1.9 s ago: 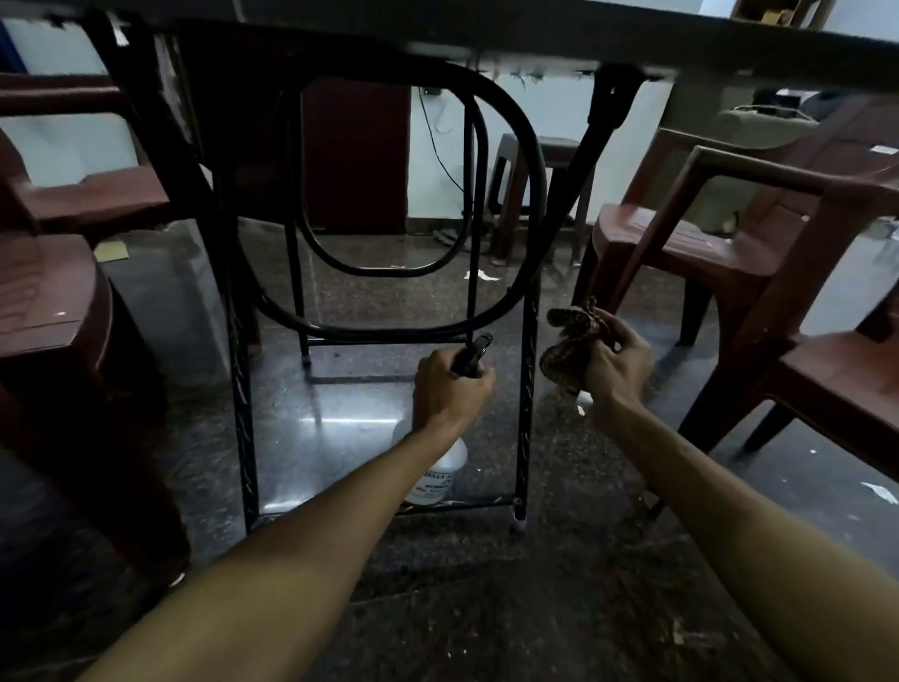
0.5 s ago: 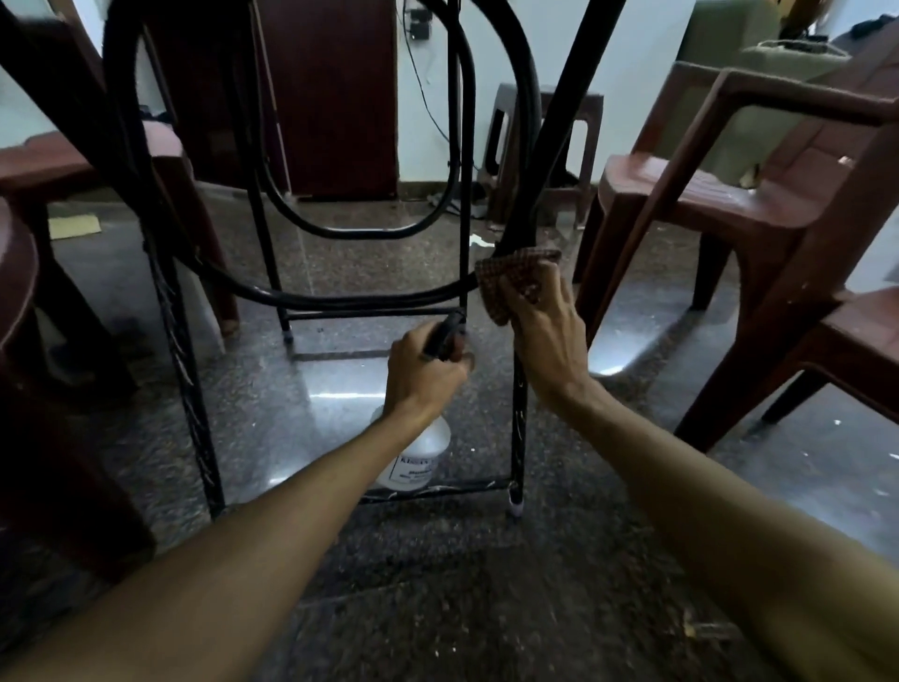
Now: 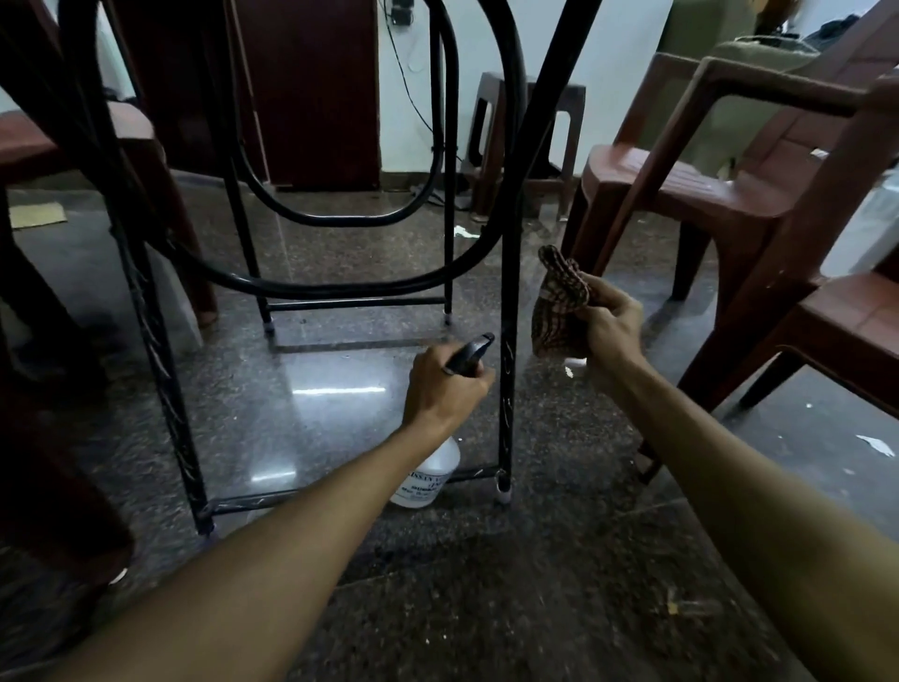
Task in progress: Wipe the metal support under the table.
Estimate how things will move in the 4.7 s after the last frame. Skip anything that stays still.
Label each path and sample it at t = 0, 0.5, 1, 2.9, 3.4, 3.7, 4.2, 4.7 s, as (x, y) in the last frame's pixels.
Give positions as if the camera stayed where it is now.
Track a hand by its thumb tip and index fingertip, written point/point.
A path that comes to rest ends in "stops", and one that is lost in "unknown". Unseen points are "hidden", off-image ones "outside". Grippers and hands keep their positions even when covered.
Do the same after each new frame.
white spray bottle with black nozzle: (431, 444) (409, 465) (408, 492) (417, 529) (431, 529) (434, 544) (416, 553) (449, 574)
red checkered cloth: (559, 305) (520, 329) (498, 375) (502, 452) (517, 419) (525, 475) (496, 474) (540, 450)
left hand: (484, 371)/(475, 383) (452, 392)/(451, 397) (450, 421)/(447, 424) (454, 464)/(452, 465) (469, 472)/(465, 472) (472, 482)/(469, 483) (456, 487)/(452, 488) (492, 509)/(486, 511)
right hand: (575, 314)/(563, 278) (522, 333)/(514, 319) (508, 409)/(482, 372) (500, 464)/(492, 459) (521, 429)/(509, 419) (533, 475)/(520, 474) (506, 505)/(491, 473) (556, 455)/(546, 440)

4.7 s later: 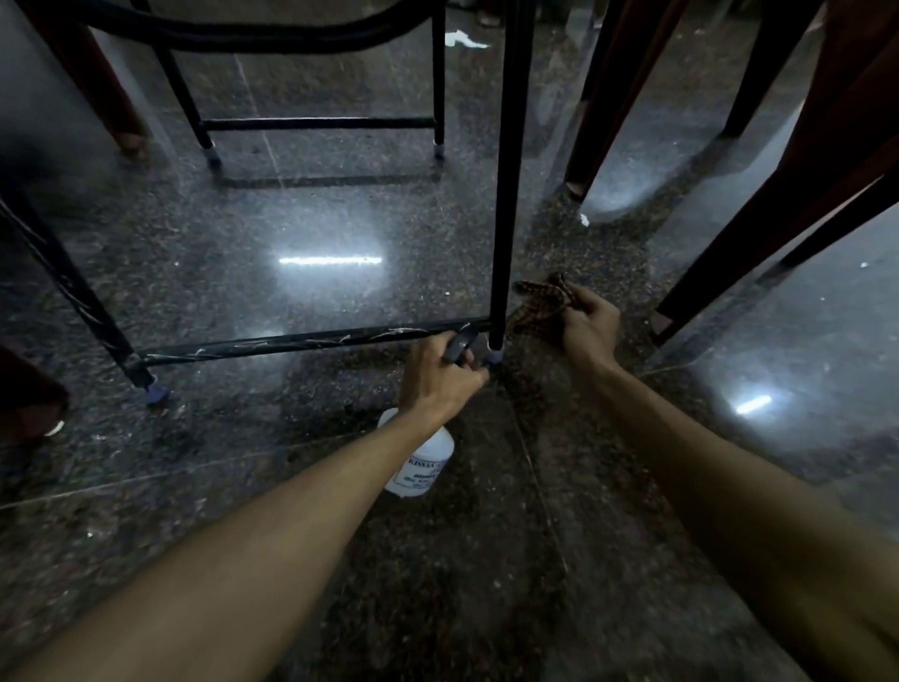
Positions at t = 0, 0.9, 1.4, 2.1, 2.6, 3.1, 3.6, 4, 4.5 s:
white spray bottle with black nozzle: (424, 435) (364, 432) (368, 444) (299, 473) (240, 491) (221, 489) (207, 497) (191, 505) (161, 515)
red checkered cloth: (542, 302) (471, 315) (486, 329) (440, 321) (341, 325) (382, 326) (365, 348) (335, 323) (209, 356)
left hand: (478, 367)/(470, 368) (409, 361)/(405, 358) (416, 376)/(413, 373) (347, 387)/(339, 392) (290, 399)/(277, 402) (264, 394)/(251, 394) (243, 404)/(233, 405) (231, 409)/(216, 414) (195, 418)/(186, 420)
right hand: (562, 308)/(552, 290) (478, 339)/(467, 306) (470, 347)/(468, 332) (441, 337)/(439, 303) (361, 331)/(345, 322) (396, 358)/(375, 321) (372, 383)/(359, 357) (340, 316)/(336, 314) (233, 356)/(209, 364)

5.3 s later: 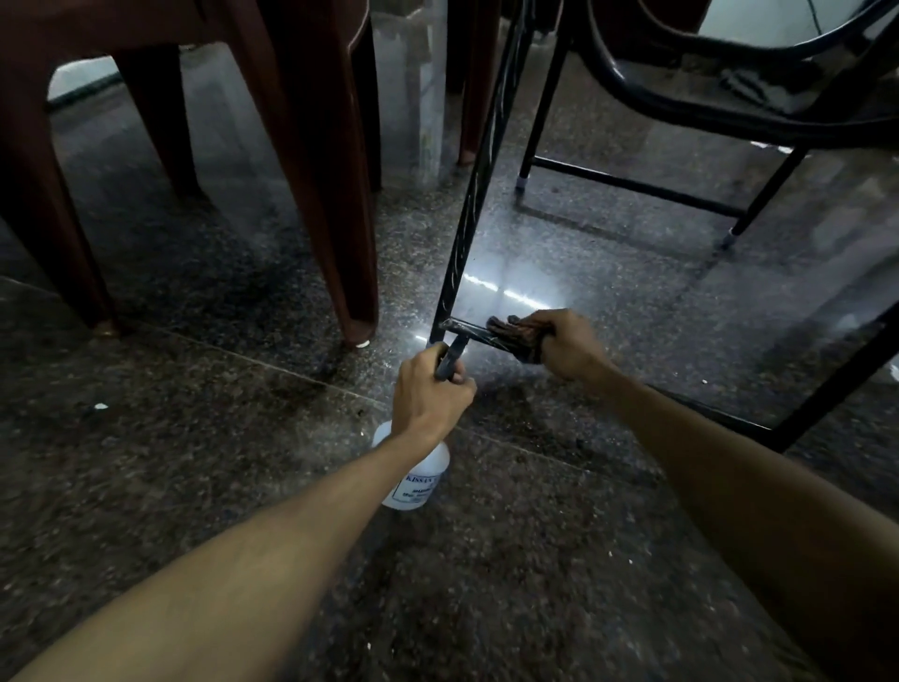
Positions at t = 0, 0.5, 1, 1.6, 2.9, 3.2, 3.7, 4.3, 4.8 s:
white spray bottle with black nozzle: (417, 447) (391, 457) (374, 447) (373, 450) (344, 420) (344, 425) (347, 365) (371, 218) (343, 226)
red checkered cloth: (517, 337) (466, 327) (475, 364) (464, 327) (424, 324) (431, 319) (479, 244) (515, 52) (549, 153)
left hand: (464, 382)/(461, 381) (440, 364)/(432, 376) (414, 368)/(411, 375) (410, 373)/(406, 382) (377, 342)/(373, 344) (379, 349)/(374, 351) (392, 279)/(383, 279) (436, 105)/(424, 95) (408, 116)/(403, 112)
right hand: (547, 351)/(524, 347) (495, 343)/(465, 320) (484, 389)/(476, 369) (486, 368)/(463, 339) (430, 359)/(422, 344) (458, 351)/(433, 326) (505, 292)/(484, 247) (566, 106)/(520, 38) (565, 124)/(546, 113)

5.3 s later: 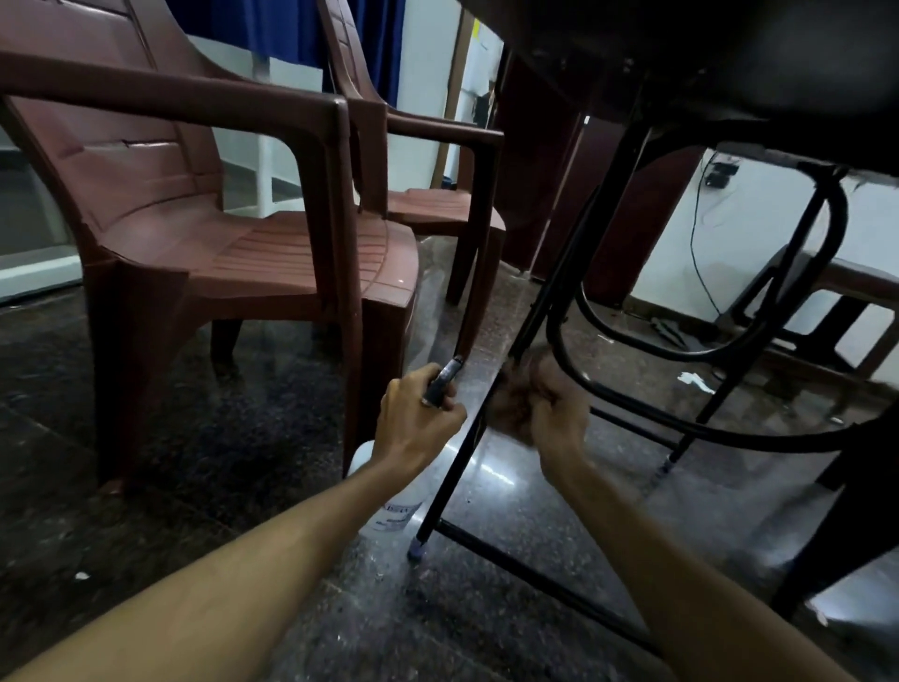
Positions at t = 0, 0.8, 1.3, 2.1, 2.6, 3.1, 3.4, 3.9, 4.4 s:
white spray bottle with black nozzle: (396, 470) (395, 468) (379, 516) (372, 548) (354, 573) (351, 602) (352, 607) (419, 627) (529, 670)
red checkered cloth: (517, 397) (507, 365) (525, 425) (473, 411) (465, 487) (423, 518) (435, 532) (585, 589) outside
left hand: (454, 403)/(451, 404) (449, 404)/(445, 403) (430, 451)/(429, 451) (418, 480)/(416, 482) (399, 506)/(400, 507) (400, 533)/(397, 536) (400, 539)/(398, 539) (468, 567)/(468, 564) (585, 616)/(584, 613)
right hand: (535, 384)/(523, 375) (524, 395)/(500, 358) (533, 427)/(522, 410) (490, 455)/(466, 416) (479, 521)/(457, 498) (431, 537)/(419, 520) (447, 561)/(440, 534) (578, 605)/(569, 565) outside

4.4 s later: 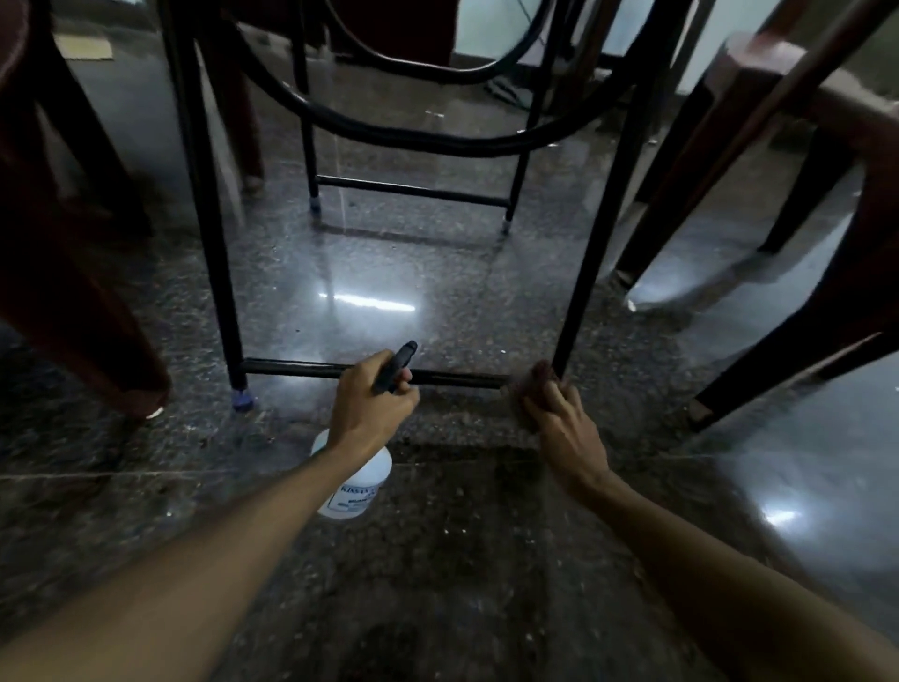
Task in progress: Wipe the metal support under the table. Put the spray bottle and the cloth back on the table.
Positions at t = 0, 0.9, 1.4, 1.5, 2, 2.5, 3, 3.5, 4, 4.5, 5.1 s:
white spray bottle with black nozzle: (360, 456) (449, 398) (471, 315) (474, 299) (413, 278) outside hidden hidden hidden hidden outside
red checkered cloth: (531, 394) (583, 303) (612, 238) (638, 155) (606, 170) (395, 303) hidden hidden outside outside outside
left hand: (407, 387)/(404, 385) (507, 331)/(509, 330) (544, 230)/(544, 227) (547, 209)/(546, 205) (498, 166)/(493, 163) (102, 67)/(109, 44) unknown
right hand: (533, 423)/(526, 401) (597, 307)/(606, 278) (637, 231)/(633, 194) (665, 151)/(663, 105) (647, 157)/(621, 134) (463, 203)/(383, 170) unknown

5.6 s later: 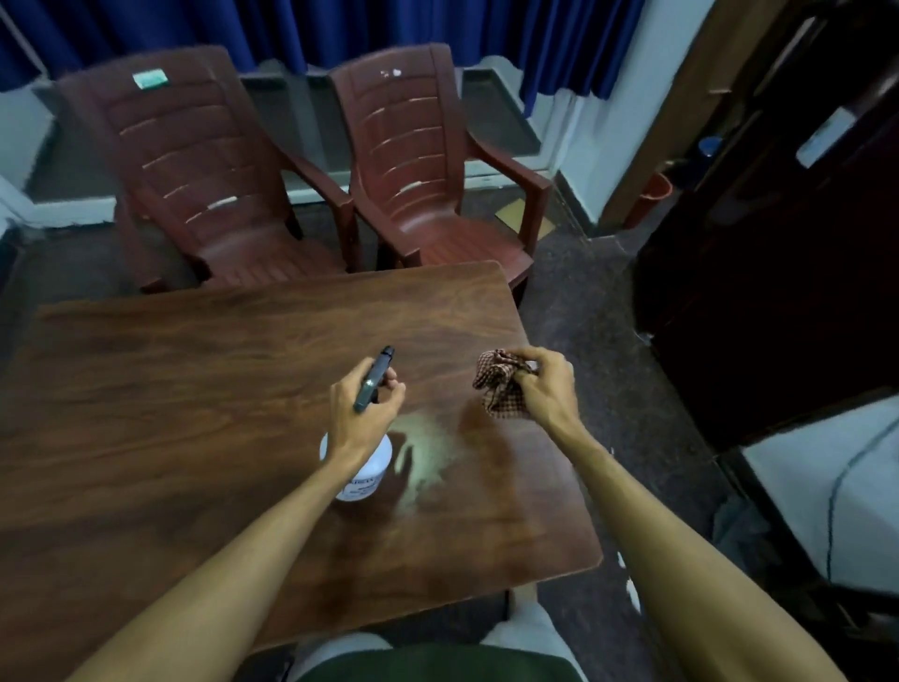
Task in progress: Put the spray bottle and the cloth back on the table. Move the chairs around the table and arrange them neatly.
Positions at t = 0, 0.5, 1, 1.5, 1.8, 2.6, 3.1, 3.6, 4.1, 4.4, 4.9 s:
white spray bottle with black nozzle: (358, 447) (478, 487) (510, 479) (529, 486) (521, 488) stops
red checkered cloth: (501, 382) (550, 384) (519, 380) (498, 379) (492, 388) (506, 403) stops
left hand: (398, 386)/(394, 384) (479, 416)/(486, 421) (507, 429)/(500, 432) (533, 446)/(492, 465) (554, 468)/(500, 481) outside outside outside unknown
right hand: (520, 380)/(504, 359) (574, 370)/(547, 355) (538, 364)/(505, 361) (521, 379)/(496, 378) (521, 394)/(489, 391) outside outside outside outside unknown

